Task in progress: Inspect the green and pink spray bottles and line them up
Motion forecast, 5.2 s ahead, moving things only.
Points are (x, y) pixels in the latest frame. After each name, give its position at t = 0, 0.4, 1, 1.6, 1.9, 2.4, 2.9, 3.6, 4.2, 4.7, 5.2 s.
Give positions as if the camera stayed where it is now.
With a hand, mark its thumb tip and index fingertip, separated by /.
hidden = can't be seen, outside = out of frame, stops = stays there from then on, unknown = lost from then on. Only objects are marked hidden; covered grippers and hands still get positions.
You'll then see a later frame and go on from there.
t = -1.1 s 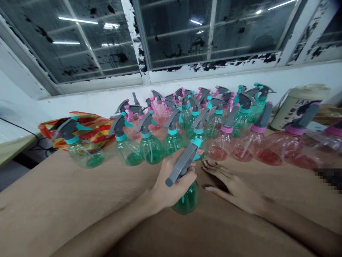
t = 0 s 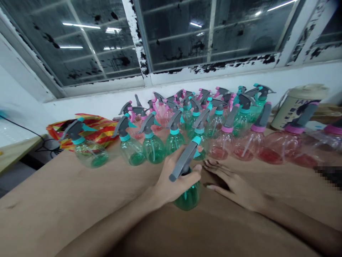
green spray bottle with grey trigger: (186, 180) (186, 181) (113, 182) (107, 159) (110, 154) (111, 152) (109, 147) stops
green spray bottle with grey trigger: (130, 144) (130, 144) (130, 144) (130, 144) (131, 149) (131, 150) (124, 196) (179, 191) (178, 183) stops
left hand: (198, 167)/(200, 152) (197, 179)/(190, 164) (104, 183)/(103, 177) (103, 159)/(98, 154) (106, 155)/(103, 151) (106, 152)/(95, 143) (119, 202)/(121, 174) (191, 174)/(194, 157) (190, 167)/(194, 158) (191, 165)/(191, 163) (187, 166)/(190, 160)
right hand: (211, 187)/(205, 165) (211, 186)/(204, 165) (207, 183)/(204, 168) (127, 170)/(139, 153) (116, 157)/(134, 141) (113, 153)/(133, 147) (112, 207)/(135, 182) (191, 207)/(190, 175) (217, 184)/(212, 167) stops

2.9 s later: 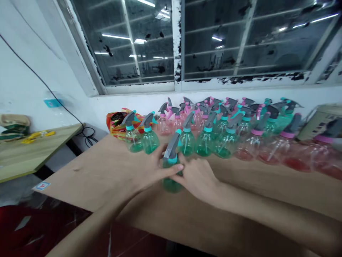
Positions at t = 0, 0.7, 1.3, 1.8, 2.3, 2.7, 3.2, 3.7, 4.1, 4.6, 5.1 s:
green spray bottle with grey trigger: (172, 168) (218, 170) (220, 162) (221, 161) (220, 162) (219, 162) (221, 161) (220, 160) (222, 159) (220, 161) (223, 160)
left hand: (181, 164)/(177, 148) (232, 155)/(233, 145) (231, 150)/(233, 145) (232, 149)/(231, 148) (227, 151)/(229, 147) (228, 150)/(228, 147) (229, 149)/(229, 147) (231, 147)/(228, 140) (230, 147)/(232, 144) (225, 150)/(229, 138) (228, 148)/(230, 146)
right hand: (167, 172)/(177, 161) (228, 183)/(222, 163) (245, 176)/(238, 163) stops

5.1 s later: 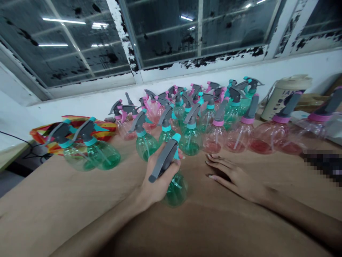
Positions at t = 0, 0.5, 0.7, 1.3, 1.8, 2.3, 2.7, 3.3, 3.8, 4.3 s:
green spray bottle with grey trigger: (173, 178) (173, 177) (173, 177) (173, 179) (173, 177) (157, 187) (118, 165) (123, 148) (123, 145) (123, 145)
green spray bottle with grey trigger: (145, 140) (145, 140) (145, 140) (145, 140) (145, 140) (145, 140) (145, 140) (145, 140) (144, 147) (137, 220)
left hand: (179, 159)/(181, 156) (177, 161)/(183, 149) (178, 162)/(183, 150) (179, 158)/(183, 158) (188, 170)/(175, 148) (157, 184)/(153, 171) (113, 162)/(110, 158) (120, 144)/(115, 134) (97, 176)/(91, 163) (150, 206)/(142, 169)
right hand: (213, 178)/(206, 162) (213, 178)/(207, 162) (213, 179)/(207, 162) (213, 179)/(206, 162) (214, 179)/(206, 162) (213, 180)/(206, 164) (198, 178)/(195, 169) (136, 152)/(151, 136) (133, 153)/(149, 141) (135, 233)/(151, 208)

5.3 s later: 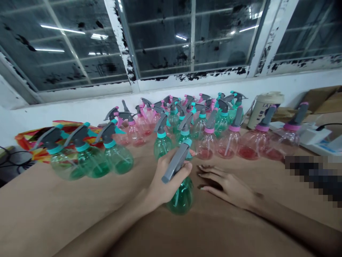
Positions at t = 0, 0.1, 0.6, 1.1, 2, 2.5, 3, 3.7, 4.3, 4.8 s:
left hand: (190, 163)/(194, 155) (191, 163)/(193, 157) (188, 164)/(194, 153) (189, 165)/(194, 152) (187, 163)/(190, 149) (184, 164)/(190, 155) (183, 163)/(189, 152) (183, 165)/(188, 157) (186, 160)/(188, 152) (190, 163)/(188, 149)

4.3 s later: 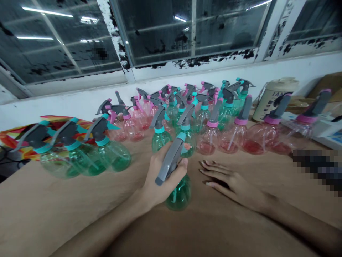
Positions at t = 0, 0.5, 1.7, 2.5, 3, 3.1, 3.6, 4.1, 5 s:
green spray bottle with grey trigger: (175, 180) (177, 180) (135, 166) (138, 147) stops
green spray bottle with grey trigger: (160, 136) (160, 136) (160, 136) (160, 136) (161, 144) (160, 149) (155, 221) (181, 224) (189, 193)
left hand: (186, 159)/(188, 151) (191, 163)/(188, 146) (134, 163)/(127, 159) (139, 143)/(129, 136) (117, 176)/(106, 158) (119, 179)/(110, 163) (170, 196)/(159, 160) (188, 191)/(196, 168) (195, 177)/(206, 160)
right hand: (210, 186)/(200, 173) (210, 186)/(200, 172) (208, 187)/(200, 173) (153, 145)/(167, 130) (152, 150)/(167, 139) (151, 154)/(166, 143) (146, 242)/(169, 200) (208, 208)/(200, 182) (207, 189)/(198, 170)

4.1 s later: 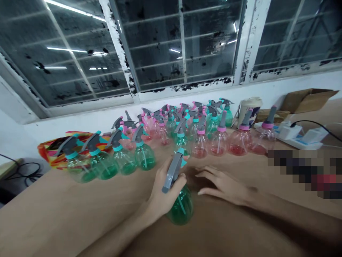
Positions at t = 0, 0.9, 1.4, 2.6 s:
green spray bottle with grey trigger: (179, 195) (184, 176) stops
left hand: (183, 174)/(188, 159) (188, 165)/(195, 154) (188, 164)/(193, 158) (187, 166)/(193, 161)
right hand: (200, 194)/(196, 177) (201, 184)/(194, 170) stops

